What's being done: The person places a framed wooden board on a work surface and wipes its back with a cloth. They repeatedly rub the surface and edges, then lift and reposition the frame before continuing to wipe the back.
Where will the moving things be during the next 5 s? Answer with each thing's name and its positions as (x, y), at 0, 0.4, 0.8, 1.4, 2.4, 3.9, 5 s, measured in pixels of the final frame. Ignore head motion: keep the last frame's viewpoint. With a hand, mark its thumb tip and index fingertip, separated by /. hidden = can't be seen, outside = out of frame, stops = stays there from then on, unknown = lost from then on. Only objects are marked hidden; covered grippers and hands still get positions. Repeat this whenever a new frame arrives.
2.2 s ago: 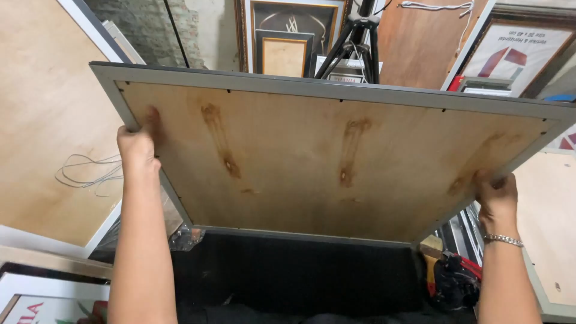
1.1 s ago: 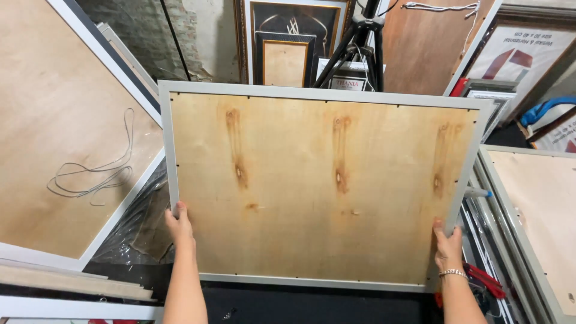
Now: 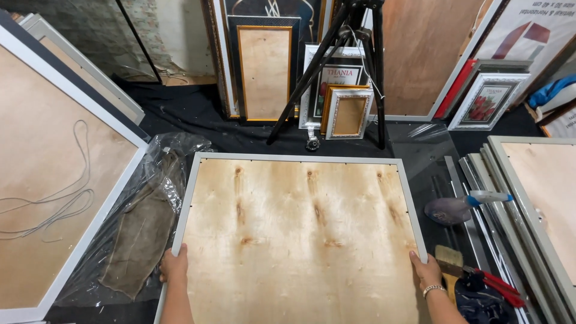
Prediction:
wide paintbrush with red-tipped handle: (449, 269) (449, 269) (449, 269) (450, 261) hidden hidden (330, 320)
left hand: (183, 242)/(171, 249) (186, 250)/(166, 248) (238, 265)/(215, 244) outside/(297, 305) outside/(307, 310) outside/(244, 313) (260, 319)/(248, 303)
right hand: (410, 250)/(416, 254) (408, 252)/(418, 253) (429, 263)/(427, 263) (457, 283)/(468, 284) (427, 309)/(429, 308) (390, 320)/(392, 318) outside

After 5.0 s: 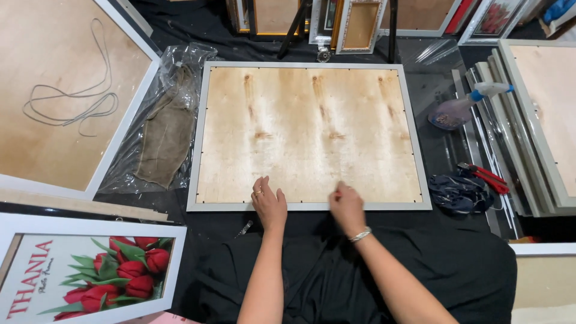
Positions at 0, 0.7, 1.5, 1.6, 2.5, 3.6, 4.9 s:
wide paintbrush with red-tipped handle: (338, 193) (230, 195) (191, 185) (207, 171) (197, 151) (188, 169) (200, 109)
left hand: (279, 193)/(267, 179) (207, 196)/(196, 192) (196, 201)/(188, 201) (199, 206)/(193, 205) (240, 195)/(242, 191) (196, 185)/(192, 185) (222, 163)/(202, 160)
right hand: (336, 194)/(336, 196) (231, 193)/(234, 193) (189, 180)/(193, 181) (204, 166)/(210, 166) (196, 140)/(200, 142) (180, 163)/(187, 164) (205, 96)/(204, 100)

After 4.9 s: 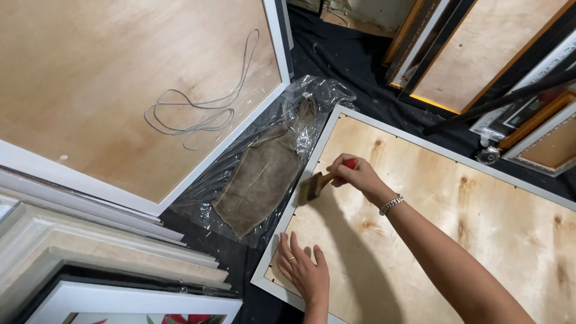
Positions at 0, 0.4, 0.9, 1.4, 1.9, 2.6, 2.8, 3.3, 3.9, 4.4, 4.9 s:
wide paintbrush with red-tipped handle: (322, 181) (345, 130) (404, 111) (353, 210) (403, 265) (461, 307) (462, 299) (422, 282) (401, 268) (395, 140) (438, 152)
left hand: (314, 248)/(293, 234) (319, 246)/(293, 230) (320, 245)/(294, 228) (353, 261)/(358, 249) (388, 319)/(406, 315) outside outside outside/(439, 322) (425, 310)/(439, 315) (384, 278)/(382, 279) (389, 280)/(390, 285)
right hand: (335, 168)/(332, 173) (354, 124)/(354, 124) (402, 110)/(401, 109) (350, 247)/(346, 250) (394, 306)/(382, 299) outside outside (427, 313)/(411, 299) (411, 290)/(399, 284) (401, 140)/(396, 139) (443, 163)/(441, 153)

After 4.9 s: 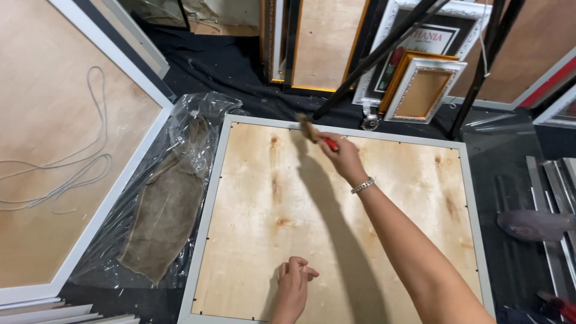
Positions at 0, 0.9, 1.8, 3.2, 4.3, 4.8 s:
wide paintbrush with red-tipped handle: (315, 135) (449, 154) (497, 153) (499, 259) (511, 319) outside
left hand: (304, 267)/(309, 270) (315, 278)/(321, 282) (341, 287)/(343, 286) (341, 306)/(344, 301) outside (262, 320)/(258, 314)
right hand: (321, 144)/(318, 135) (449, 168)/(444, 148) (496, 158)/(495, 153) (511, 268)/(506, 264) (524, 323)/(520, 321) outside

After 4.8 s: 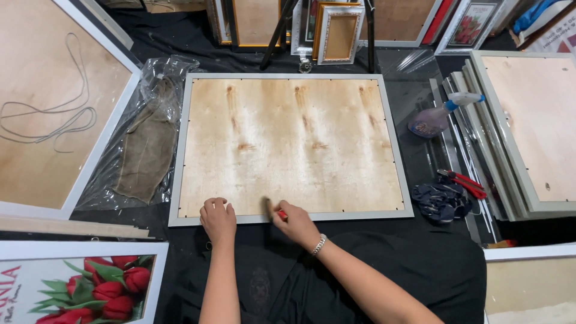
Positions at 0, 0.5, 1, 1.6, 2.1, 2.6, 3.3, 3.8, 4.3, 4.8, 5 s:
wide paintbrush with red-tipped handle: (273, 210) (303, 206) (203, 195) (284, 201) (309, 198) (420, 176) (407, 140) (394, 103) (386, 73) (341, 86) (322, 119)
left hand: (228, 206)/(225, 205) (213, 199)/(205, 192) (160, 214)/(149, 213) (167, 205)/(158, 200) (200, 200)/(195, 195) (230, 195)/(225, 186) (315, 200)/(306, 180) (314, 194)/(305, 174) (315, 195)/(306, 175) (314, 189)/(306, 173) (317, 155)/(303, 136)
right hand: (272, 215)/(275, 212) (300, 212)/(304, 210) (204, 192)/(209, 193) (292, 193)/(295, 193) (316, 194)/(318, 193) (419, 174)/(422, 176) (408, 140)/(410, 142) (395, 100)/(399, 103) (389, 71)/(390, 74) (343, 94)/(342, 93) (321, 126)/(327, 122)

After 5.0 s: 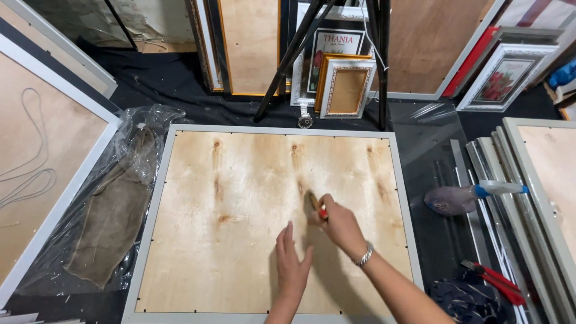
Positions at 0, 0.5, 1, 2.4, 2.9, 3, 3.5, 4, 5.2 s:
wide paintbrush with red-tipped handle: (316, 206) (350, 269) (371, 290) (335, 305) (165, 299) (155, 298) (140, 312) outside (204, 240)
left hand: (308, 249)/(291, 224) (354, 266)/(354, 270) (374, 286)/(373, 291) (328, 300)/(325, 309) (161, 294)/(165, 302) (152, 296)/(158, 299) (137, 305)/(141, 313) (98, 322)/outside (202, 236)/(198, 239)
right hand: (314, 215)/(322, 211) (436, 254)/(426, 256) (441, 257)/(429, 250) (413, 261)/(418, 240) (413, 260)/(427, 236) (408, 261)/(422, 235) (394, 261)/(403, 235) (381, 265)/(377, 245) (352, 261)/(363, 252)

